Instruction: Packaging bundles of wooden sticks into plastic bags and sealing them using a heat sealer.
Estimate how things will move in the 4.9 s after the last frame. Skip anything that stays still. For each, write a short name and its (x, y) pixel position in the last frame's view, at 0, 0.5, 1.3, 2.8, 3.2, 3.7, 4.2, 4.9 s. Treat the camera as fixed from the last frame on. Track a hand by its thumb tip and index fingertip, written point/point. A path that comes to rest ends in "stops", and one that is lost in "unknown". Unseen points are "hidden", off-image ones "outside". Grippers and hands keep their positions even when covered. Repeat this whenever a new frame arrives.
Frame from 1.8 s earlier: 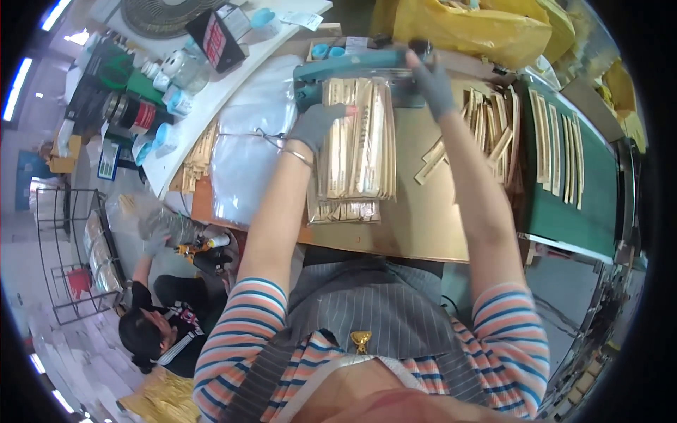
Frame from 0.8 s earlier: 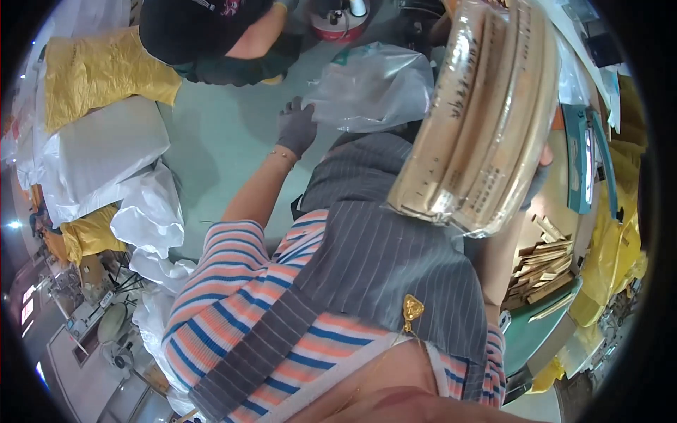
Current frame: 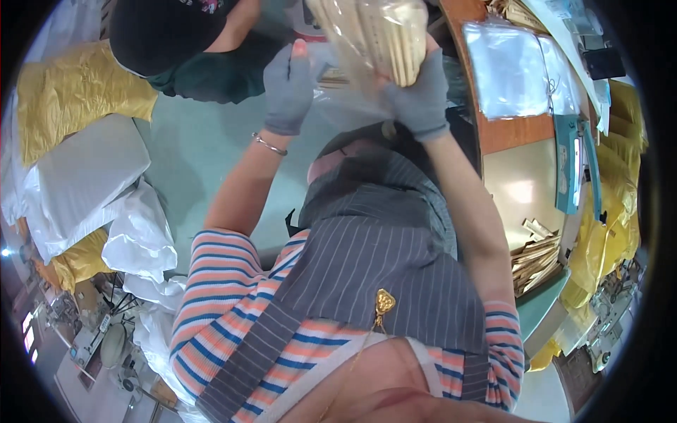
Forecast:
sealed pack of wooden sticks: (381, 37) (367, 58) hidden hidden hidden hidden hidden hidden
sealed pack of wooden sticks: (349, 42) (334, 62) hidden hidden hidden hidden hidden hidden
large clear plastic bag: (344, 90) (362, 63) (385, 73) (437, 85) stops
bundle of wooden sticks: (535, 257) (535, 257) (535, 257) (563, 258) (507, 250) (500, 239) (498, 253) (490, 215)
small clear plastic bag: hidden hidden hidden hidden hidden hidden (538, 173) (514, 203)
left hand: (304, 45)/(314, 62) (281, 49)/(294, 71) (238, 49)/(229, 28) (539, 243)/(554, 241) (524, 231)/(524, 223) (524, 71)/(513, 65) (565, 145)/(549, 151) (484, 212)/(484, 202)
right hand: (380, 73)/(415, 33) (386, 88)/(404, 51) (485, 44)/(493, 20) (556, 263)/(573, 259) (547, 239)/(543, 219) (544, 220)/(543, 196) (540, 238)/(547, 207) (481, 229)/(475, 229)

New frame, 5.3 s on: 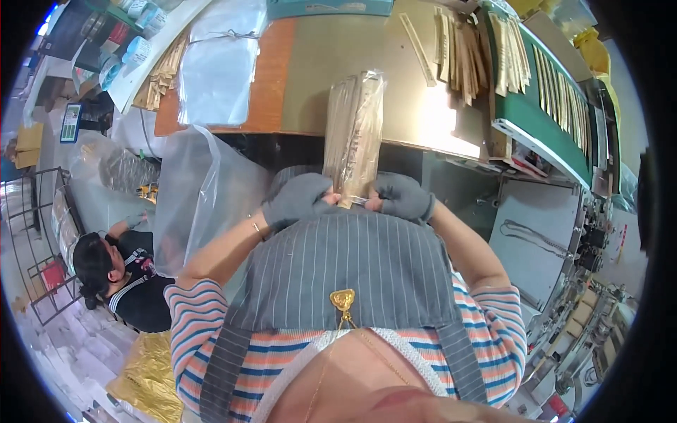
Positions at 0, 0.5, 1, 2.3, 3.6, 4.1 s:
bundle of wooden sticks: (353, 137) (382, 5) (379, 16) (336, 42) (350, 44) (350, 44)
small clear plastic bag: (353, 132) (382, 16) (381, 13) (336, 40) (350, 44) (350, 44)
small clear plastic bag: hidden hidden hidden hidden (343, 94) (317, 28)
left hand: (337, 183)/(325, 178) outside outside (326, 32)/(326, 38) (311, 72)/(335, 84) (363, 32)/(360, 29)
right hand: (369, 192)/(376, 190) outside/(453, 7) outside outside (364, 73)/(370, 76) (536, 61)/(539, 77)

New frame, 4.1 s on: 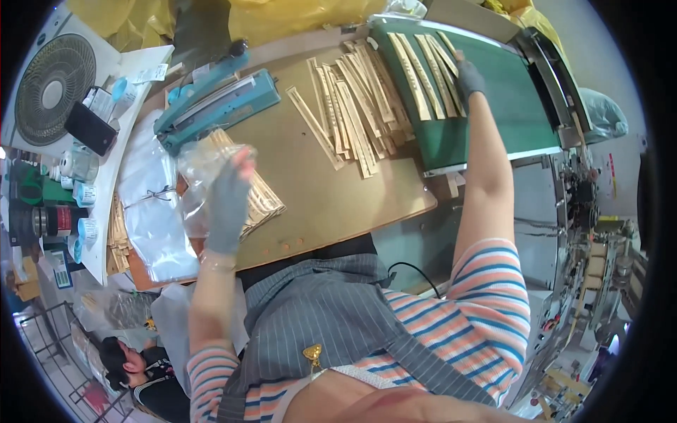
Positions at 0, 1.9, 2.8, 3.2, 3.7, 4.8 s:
bundle of wooden sticks: (354, 108) (312, 273) (297, 151) (319, 131) (248, 189) (246, 150)
small clear plastic bag: (203, 185) (237, 227) (315, 158) (322, 122) (249, 182) (245, 148)
left hand: (242, 167)/(243, 155) (239, 212)/(251, 195) (240, 142)/(237, 132) (270, 113)/(274, 106) (245, 177)/(238, 151) (204, 194)/(195, 194)
right hand: (445, 52)/(456, 64) (286, 212)/(248, 206) (337, 132)/(339, 115) (408, 67)/(403, 60) (234, 97)/(252, 88) (242, 98)/(261, 87)

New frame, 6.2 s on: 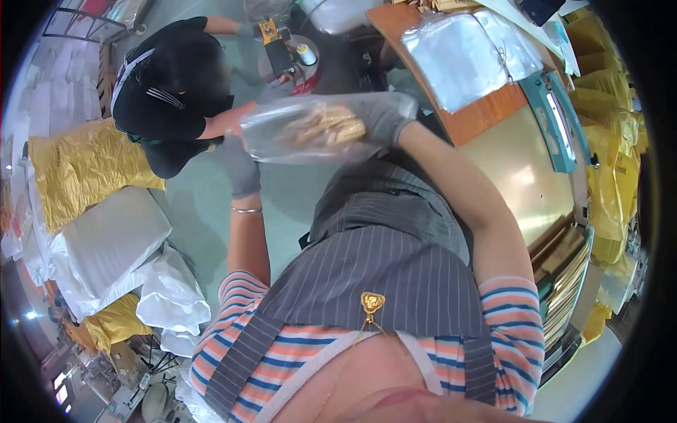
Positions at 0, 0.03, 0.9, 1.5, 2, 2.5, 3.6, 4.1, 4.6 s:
large clear plastic bag: (317, 129) (323, 128) (469, 133) stops
bundle of wooden sticks: (315, 129) (323, 128) (378, 121) hidden hidden hidden hidden hidden hidden
small clear plastic bag: (315, 129) (323, 128) (378, 121) hidden hidden hidden hidden hidden hidden
bundle of wooden sticks: (336, 127) (344, 123) (386, 119) hidden hidden hidden hidden hidden hidden
small clear plastic bag: (336, 127) (344, 123) (386, 119) hidden hidden hidden hidden hidden hidden
bundle of wooden sticks: (559, 259) (559, 259) (559, 259) (559, 259) (559, 259) (549, 209) (554, 223) (553, 211) (593, 216)
small clear plastic bag: hidden hidden hidden (475, 75) (524, 186) (530, 124) (523, 153) (524, 152) (582, 151)
left hand: (242, 130)/(255, 123) (246, 132)/(258, 126) (296, 50)/(284, 34) (489, 75)/(485, 82) (545, 172)/(547, 183) (537, 170)/(536, 150) (525, 200)/(533, 180) (552, 193)/(539, 169) (561, 210)/(575, 183)
right hand: (344, 142)/(327, 114) (350, 137)/(335, 113) (481, 129)/(499, 113) (480, 191)/(497, 184) (530, 195)/(529, 194) (551, 210)/(552, 214) (558, 289)/(559, 289) (557, 197)/(551, 213) (569, 215)/(583, 203)

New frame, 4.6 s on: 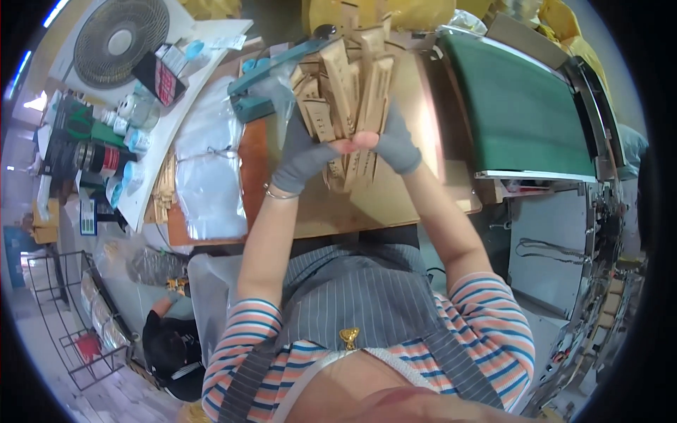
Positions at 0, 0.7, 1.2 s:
bundle of wooden sticks: (344, 111) (353, 244) (377, 279)
small clear plastic bag: (281, 93) (328, 119) (360, 140)
left hand: (352, 144)/(334, 95) (305, 185)/(335, 179) (316, 208)/(314, 211)
right hand: (356, 136)/(366, 79) (319, 183)/(309, 179) (381, 194)/(351, 181)

